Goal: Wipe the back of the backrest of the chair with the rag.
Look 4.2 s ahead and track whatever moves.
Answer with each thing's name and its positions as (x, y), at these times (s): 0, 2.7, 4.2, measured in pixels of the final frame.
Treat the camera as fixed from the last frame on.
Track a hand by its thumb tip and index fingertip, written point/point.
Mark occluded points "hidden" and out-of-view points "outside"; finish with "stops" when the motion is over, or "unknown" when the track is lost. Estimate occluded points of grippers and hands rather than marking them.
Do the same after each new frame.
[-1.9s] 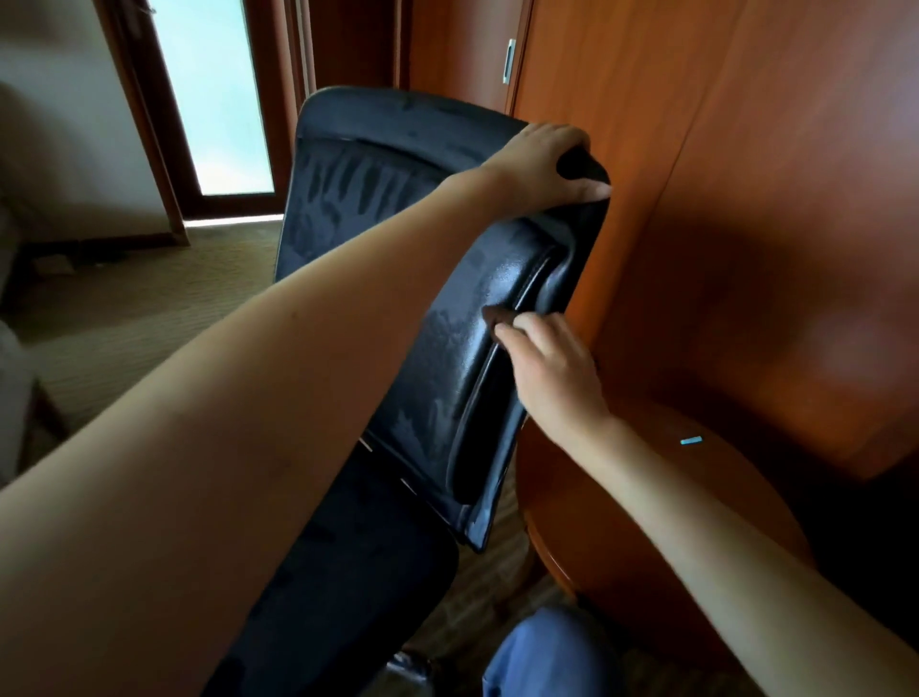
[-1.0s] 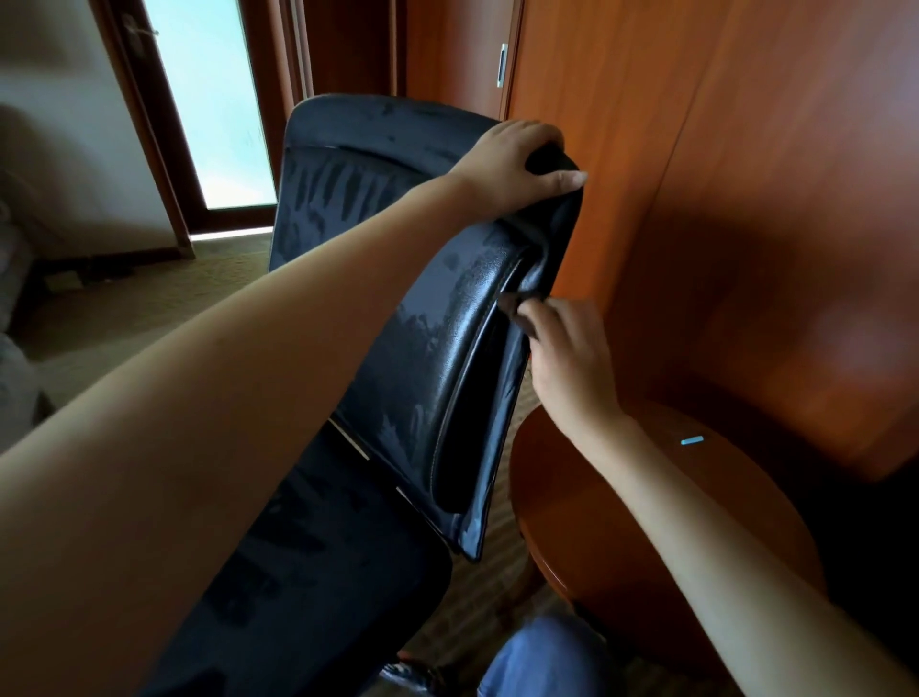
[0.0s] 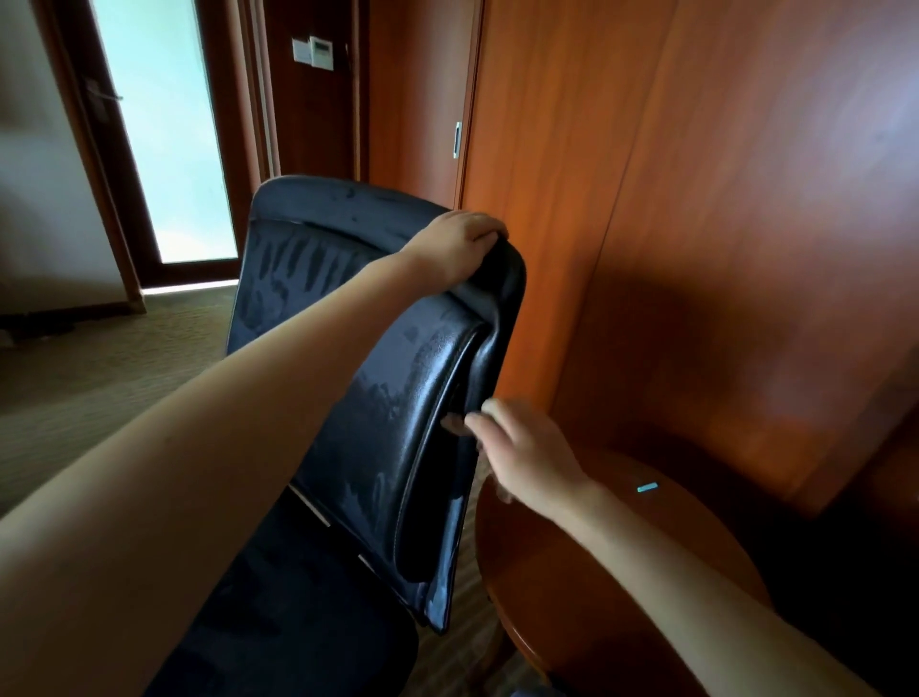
black leather office chair: (359, 460) (340, 421) (299, 362)
brown rag with pink trim: (458, 424) (458, 536) (357, 510)
left hand: (488, 229)/(502, 230) (467, 445)/(451, 446) (434, 363)/(424, 354)
right hand: (481, 423)/(483, 428) (466, 534)/(465, 523) (387, 501)/(389, 501)

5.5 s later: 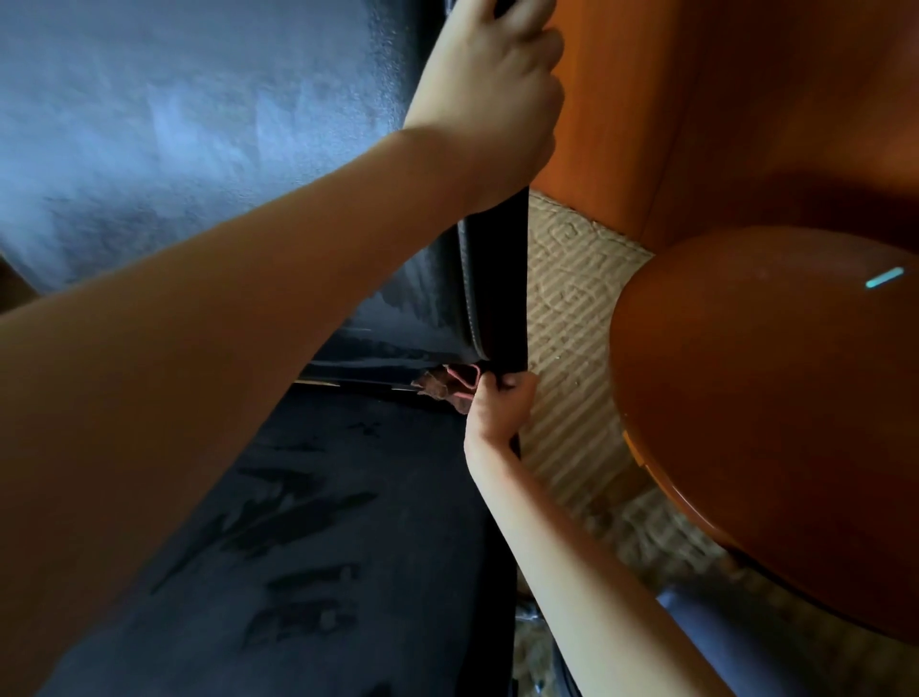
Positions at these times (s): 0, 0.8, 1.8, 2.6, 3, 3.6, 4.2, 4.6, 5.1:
black leather office chair: (273, 165) (247, 189) (271, 330) (267, 330) (276, 322) (282, 323) (288, 336) (296, 326) (294, 335)
brown rag with pink trim: (449, 385) (462, 414) (492, 395) (494, 391) (514, 388) (494, 392) (499, 387) (461, 396) (421, 380)
left hand: (534, 100)/(507, 93) (519, 157)/(504, 156) (437, 332)/(488, 284) (435, 334)/(484, 284) (438, 330)/(484, 286) (440, 328)/(477, 288) (242, 317)/(283, 248) (323, 610)/(304, 580) (344, 560)/(359, 470)
right hand: (491, 379)/(499, 381) (484, 387)/(492, 386) (511, 408)/(499, 396) (517, 409)/(503, 399) (527, 380)/(526, 365) (507, 383)/(511, 390) (513, 382)/(516, 376) (477, 421)/(470, 409) (442, 385)/(423, 372)

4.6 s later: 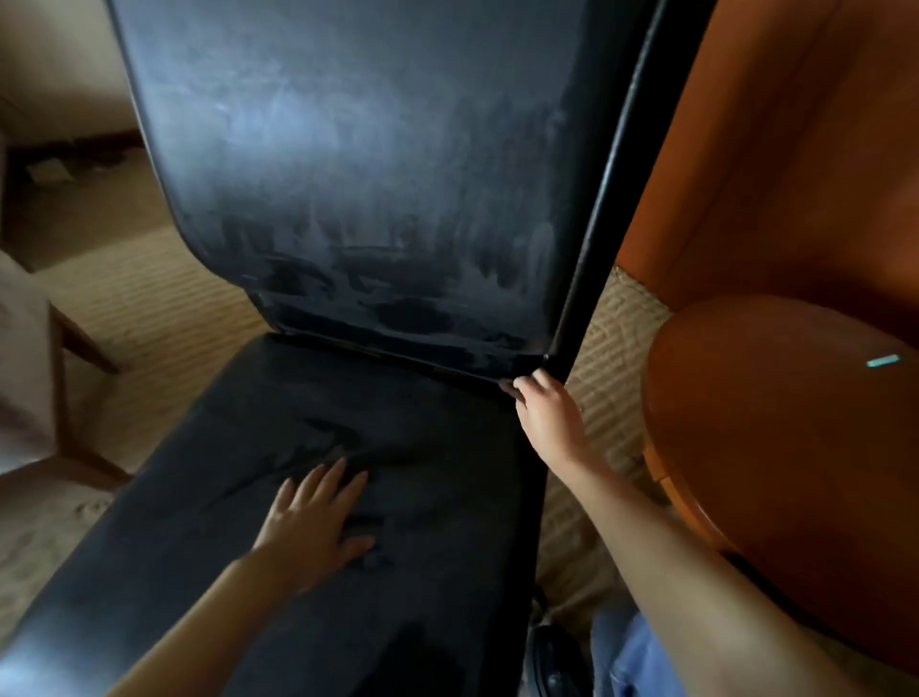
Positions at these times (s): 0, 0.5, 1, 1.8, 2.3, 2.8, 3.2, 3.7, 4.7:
black leather office chair: (381, 295) (386, 300) (398, 298) (411, 207) (435, 121) (594, 323) (695, 459) hidden hidden
brown rag with pink trim: (511, 388) (474, 368) (528, 362) (682, 346) (821, 200) (845, 228) outside outside hidden
left hand: (368, 550)/(341, 526) (409, 503)/(412, 435) (419, 501)/(410, 443) (702, 117)/(627, 71) outside outside outside unknown
right hand: (520, 413)/(518, 401) (493, 376)/(475, 361) (544, 404)/(535, 397) (681, 321)/(680, 315) (857, 124)/(827, 139) (872, 146)/(845, 149) outside unknown

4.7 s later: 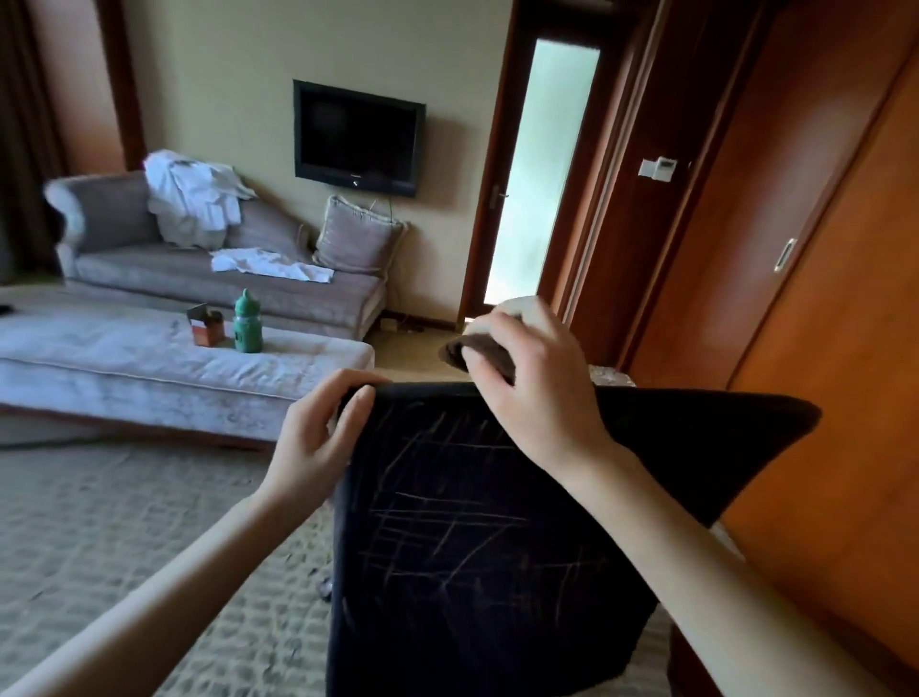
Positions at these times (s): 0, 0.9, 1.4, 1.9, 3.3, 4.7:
black leather office chair: (495, 553) (426, 570) (457, 551) (488, 568) (506, 556) (467, 544)
brown rag with pink trim: (481, 354) (513, 376) (530, 388) (461, 363) (710, 478) (625, 509)
left hand: (372, 384)/(399, 383) (331, 396)/(343, 381) (341, 415)/(354, 398) (454, 336)/(447, 376) (625, 398)/(573, 389) (608, 402)/(561, 385)
right hand: (470, 342)/(468, 335) (319, 364)/(339, 376) (533, 380)/(539, 366) (470, 365)/(484, 358) (734, 474)/(729, 459) (647, 505)/(635, 496)

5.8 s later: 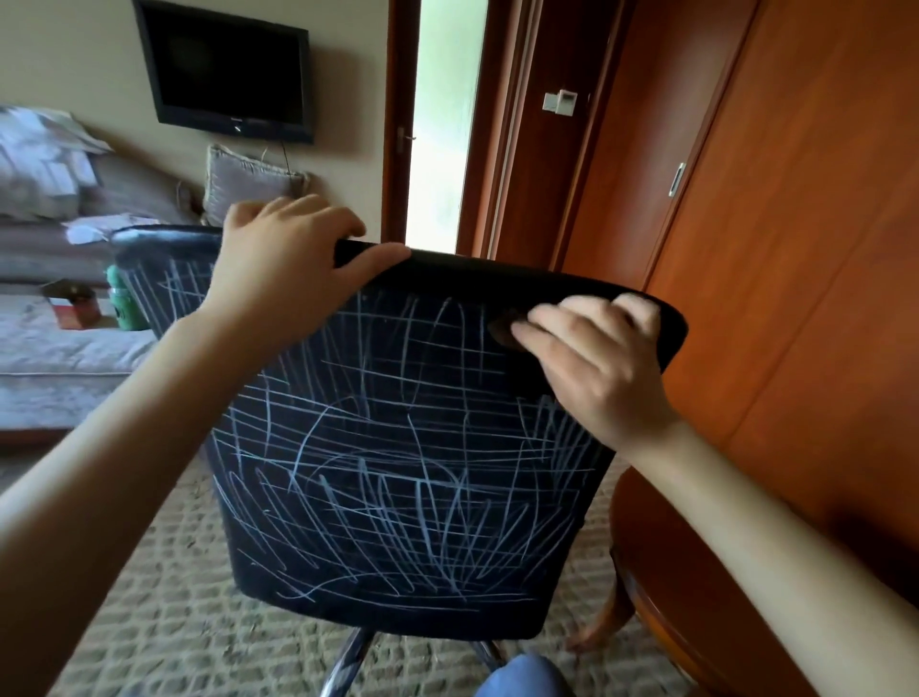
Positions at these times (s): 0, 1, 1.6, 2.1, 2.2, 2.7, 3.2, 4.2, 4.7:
black leather office chair: (402, 446) (392, 445) (395, 454) (397, 457) (402, 458) (410, 452) (411, 455) (417, 459) (406, 461)
brown rag with pink trim: (507, 329) (461, 302) (453, 380) (446, 350) (453, 385) (428, 394) (428, 407) (350, 363) (348, 366)
left hand: (408, 246)/(369, 233) (404, 242)/(353, 253) (401, 244)/(365, 252) (366, 245)/(363, 224) (333, 250)/(325, 228) (308, 249)/(289, 250) (336, 254)/(323, 251) (249, 248)/(256, 250) (269, 255)/(281, 250)
right hand: (537, 312)/(524, 316) (494, 283)/(479, 292) (458, 384)/(451, 389) (469, 346)/(457, 345) (462, 380)/(456, 387) (438, 388)/(432, 396) (444, 399)/(433, 408) (370, 351)/(369, 364) (364, 358)/(366, 368)

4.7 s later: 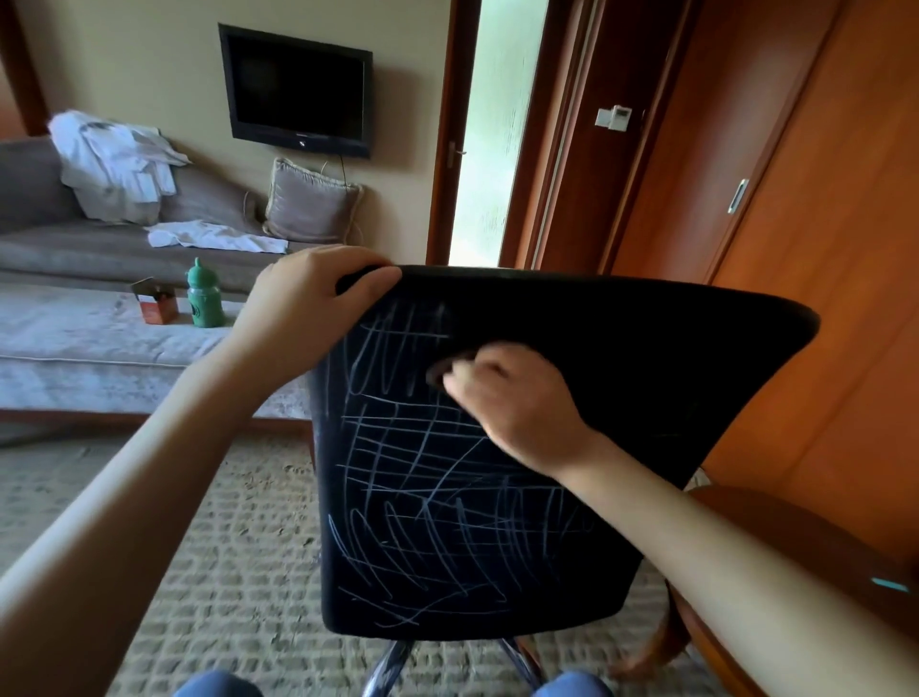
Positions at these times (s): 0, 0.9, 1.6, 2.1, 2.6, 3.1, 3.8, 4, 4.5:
black leather office chair: (503, 463) (498, 464) (527, 450) (527, 457) (522, 463) (532, 472) (526, 488) (559, 459) (555, 449)
brown rag with pink trim: (444, 369) (427, 297) (401, 421) (406, 433) (393, 453) (377, 495) (453, 396) (446, 447) (461, 452)
left hand: (391, 263)/(395, 259) (352, 280)/(375, 268) (371, 293)/(401, 278) (401, 268)/(446, 298) (440, 293)/(468, 311) (464, 337)/(471, 317) (421, 328)/(430, 309) (437, 309)/(414, 300) (397, 294)/(381, 289)
right hand: (460, 362)/(459, 372) (426, 308)/(416, 308) (403, 416)/(412, 432) (413, 432)/(410, 443) (402, 450)/(401, 460) (392, 490)/(393, 513) (477, 379)/(469, 380) (465, 434)/(462, 444) (480, 442)/(475, 458)

